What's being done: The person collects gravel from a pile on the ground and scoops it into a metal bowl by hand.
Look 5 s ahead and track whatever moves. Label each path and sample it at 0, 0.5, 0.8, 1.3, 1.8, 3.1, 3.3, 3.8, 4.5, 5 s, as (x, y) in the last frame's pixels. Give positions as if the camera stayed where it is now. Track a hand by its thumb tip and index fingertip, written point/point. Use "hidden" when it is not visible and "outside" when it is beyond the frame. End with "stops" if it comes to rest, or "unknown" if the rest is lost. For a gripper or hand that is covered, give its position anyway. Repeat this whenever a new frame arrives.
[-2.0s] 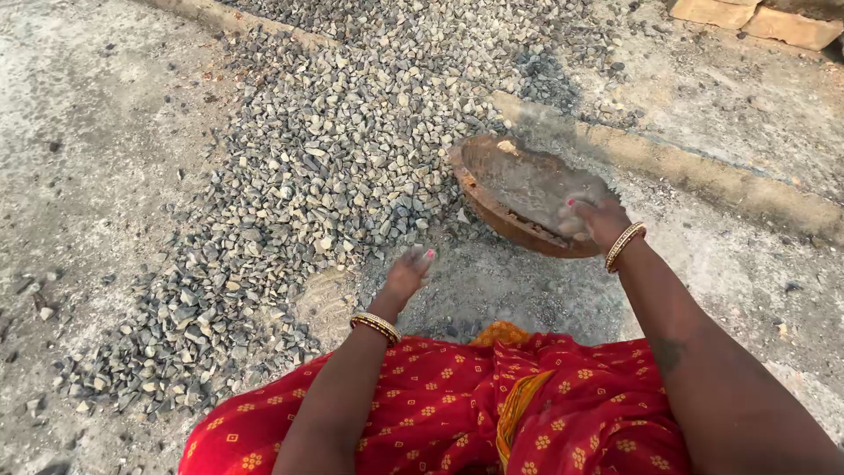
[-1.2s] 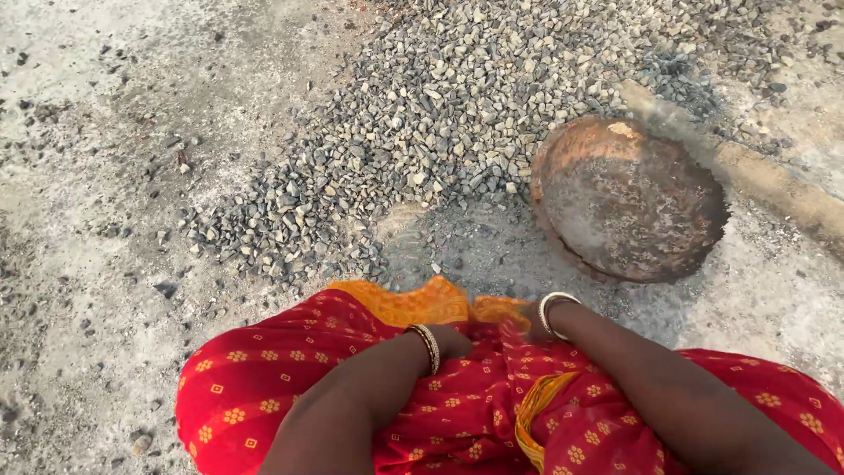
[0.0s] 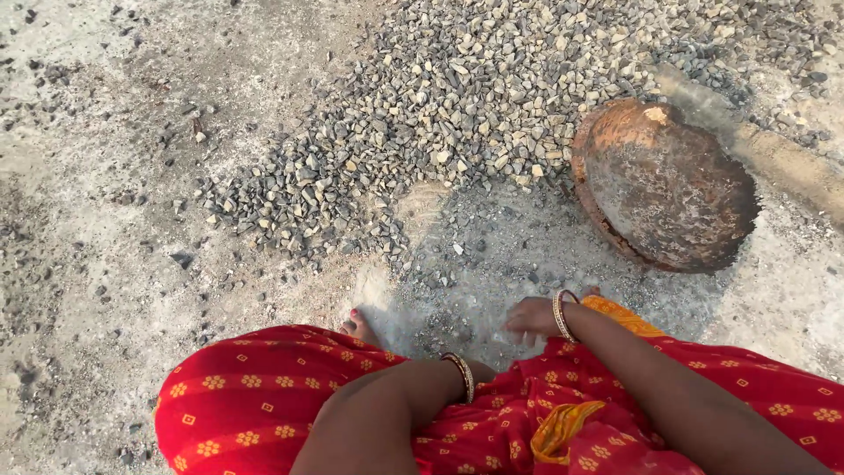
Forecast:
left hand: (504, 373)/(498, 353) (398, 257)/(387, 254) (324, 271)/(309, 273) (241, 281)/(220, 294) (286, 234)/(270, 240) (248, 229)/(227, 234) (292, 213)/(281, 213) (401, 194)/(402, 190) (209, 256)/(189, 278) (287, 180)/(281, 177)
right hand: (512, 328)/(508, 333) (486, 328)/(485, 314) (444, 297)/(445, 282) (448, 246)/(460, 226) (447, 248)/(461, 233) (466, 263)/(482, 246) (464, 266)/(480, 250) (468, 263)/(483, 246) (471, 283)/(487, 268) (471, 273)/(488, 259)

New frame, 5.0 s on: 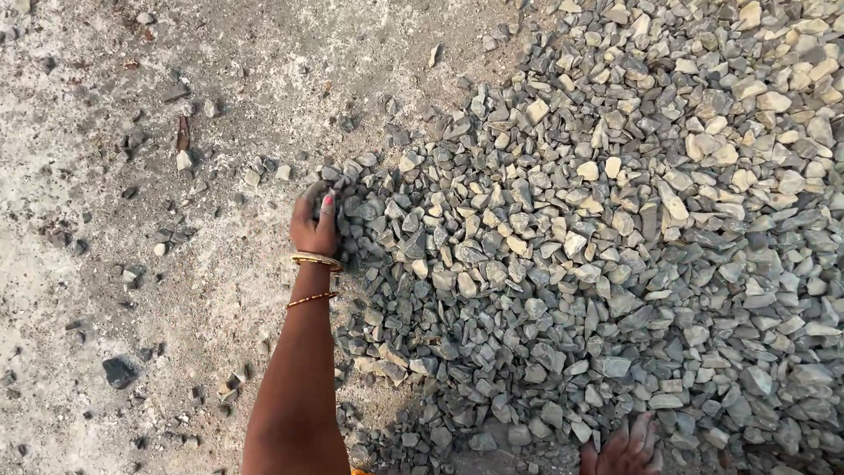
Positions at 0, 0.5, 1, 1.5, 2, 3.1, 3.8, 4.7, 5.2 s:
left hand: (328, 199)/(322, 185) (431, 241)/(435, 234) (587, 314)/(578, 271) (403, 266)/(380, 247) (486, 293)/(476, 269) (369, 343)/(338, 333) (549, 354)/(524, 321) (506, 379)/(486, 339) (544, 474)/(534, 393)
right hand: (589, 426)/(627, 418) (597, 429)/(634, 407) (600, 392)/(636, 380) (600, 397)/(632, 386) (600, 416)/(628, 405) (609, 397)/(639, 373) (615, 425)/(651, 398) (608, 364)/(617, 332) (550, 441)/(621, 404)

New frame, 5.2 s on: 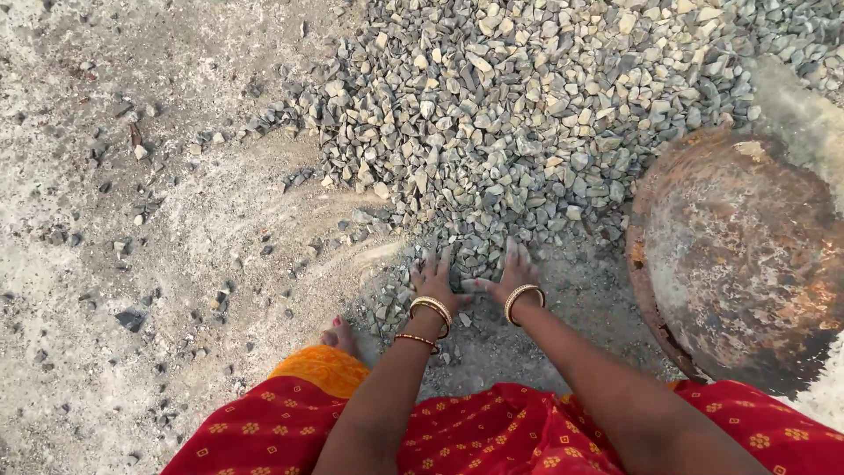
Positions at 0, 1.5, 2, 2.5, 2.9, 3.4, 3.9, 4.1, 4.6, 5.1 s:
handful of gray gravel: (473, 264) (560, 245) (676, 239) (757, 224) (757, 224) (757, 224) hidden hidden hidden hidden
left hand: (472, 302)/(447, 248) (580, 269)/(581, 246) (740, 238)/(735, 227) (427, 255)/(412, 249) (455, 266)/(446, 267) (519, 208)/(527, 211) (653, 230)/(652, 216) (466, 236)/(464, 236) (439, 287)/(416, 256) (460, 276)/(456, 274)
right hand: (475, 285)/(514, 238) (602, 257)/(593, 261) (725, 241)/(724, 233) (494, 271)/(498, 257) (464, 272)/(470, 265) (535, 212)/(537, 211) (750, 228)/(740, 220) (589, 251)/(594, 237) (486, 321)/(504, 288) (467, 281)/(467, 284)

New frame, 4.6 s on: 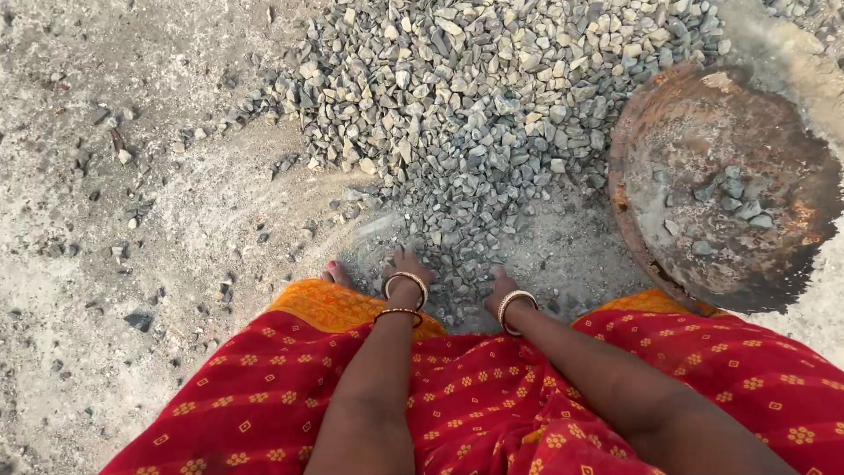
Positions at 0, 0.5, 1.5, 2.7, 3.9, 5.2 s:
left hand: (437, 272)/(411, 244) (456, 260)/(451, 259) (661, 117)/(658, 103) (491, 207)/(472, 204) (508, 147)/(494, 134) (535, 204)/(534, 203)
right hand: (485, 302)/(500, 269) (463, 265)/(462, 268) (722, 135)/(723, 127) (506, 212)/(513, 205) (621, 178)/(622, 167) (545, 210)/(530, 209)

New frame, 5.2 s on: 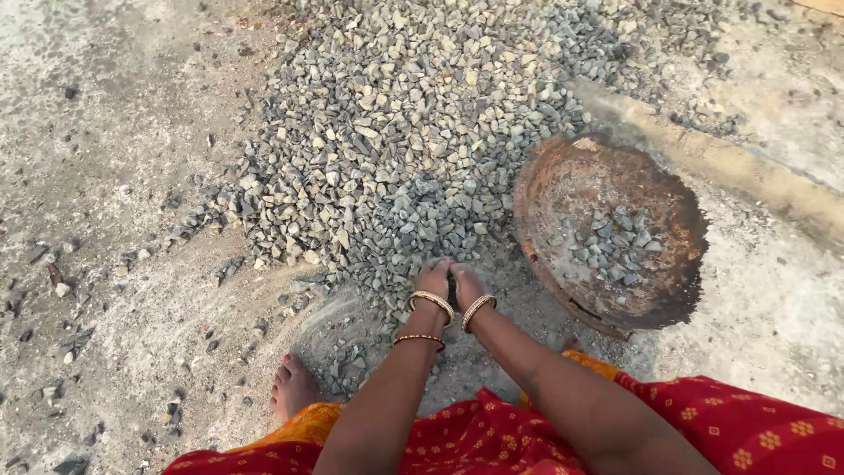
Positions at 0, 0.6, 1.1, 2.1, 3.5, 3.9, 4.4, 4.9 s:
handful of gray gravel: hidden hidden hidden hidden (408, 396) (407, 398) (434, 382) (569, 313)
left hand: (445, 259)/(446, 258) (549, 229)/(551, 222) (360, 331)/(356, 328) (441, 305)/(442, 304) (369, 411)/(345, 387) (386, 390)/(363, 385) (430, 361)/(431, 363) (564, 343)/(558, 310)
right hand: (455, 263)/(443, 264) (616, 235)/(606, 232) (438, 319)/(446, 303) (451, 312)/(454, 309) (449, 409)/(458, 372) (420, 398)/(439, 381) (438, 361)/(427, 366) (582, 288)/(563, 291)

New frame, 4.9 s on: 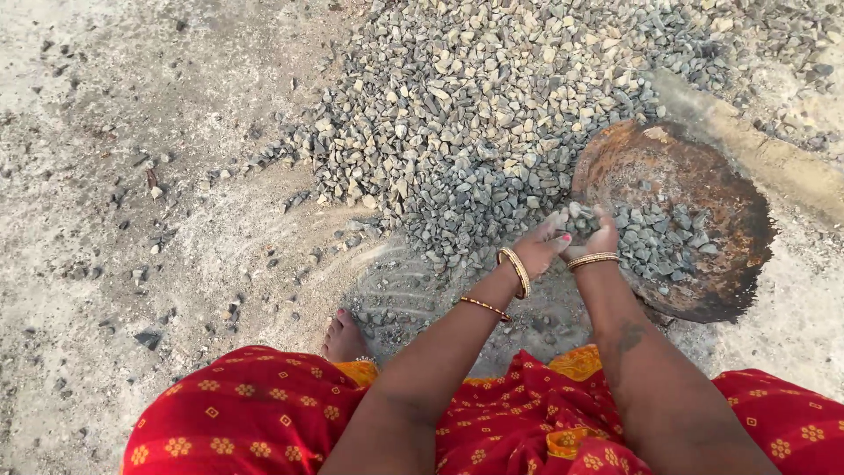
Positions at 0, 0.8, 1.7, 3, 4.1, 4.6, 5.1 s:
left hand: (566, 239)/(567, 216) (435, 266)/(424, 244) (439, 211)/(433, 203) (528, 225)/(521, 219) (434, 274)/(434, 270) (429, 313)/(430, 308) (444, 264)/(439, 247)
right hand: (595, 205)/(577, 206) (458, 260)/(463, 251) (465, 219)/(467, 202) (601, 301)/(615, 283) (504, 282)/(502, 259) (492, 305)/(484, 298) (477, 281)/(462, 255)

